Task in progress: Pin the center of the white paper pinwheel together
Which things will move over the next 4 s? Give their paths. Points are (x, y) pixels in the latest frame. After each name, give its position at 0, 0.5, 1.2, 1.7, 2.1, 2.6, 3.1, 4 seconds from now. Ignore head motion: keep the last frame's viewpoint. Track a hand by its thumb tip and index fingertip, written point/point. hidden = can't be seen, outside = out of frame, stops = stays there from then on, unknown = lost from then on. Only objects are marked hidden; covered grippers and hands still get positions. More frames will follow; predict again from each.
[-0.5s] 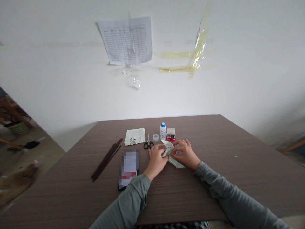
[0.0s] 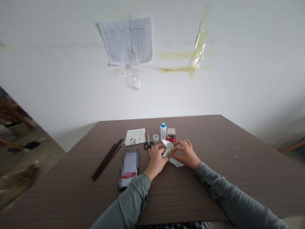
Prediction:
right hand: (171, 154)/(171, 155) (172, 155)/(168, 145) (170, 155)/(170, 153) stops

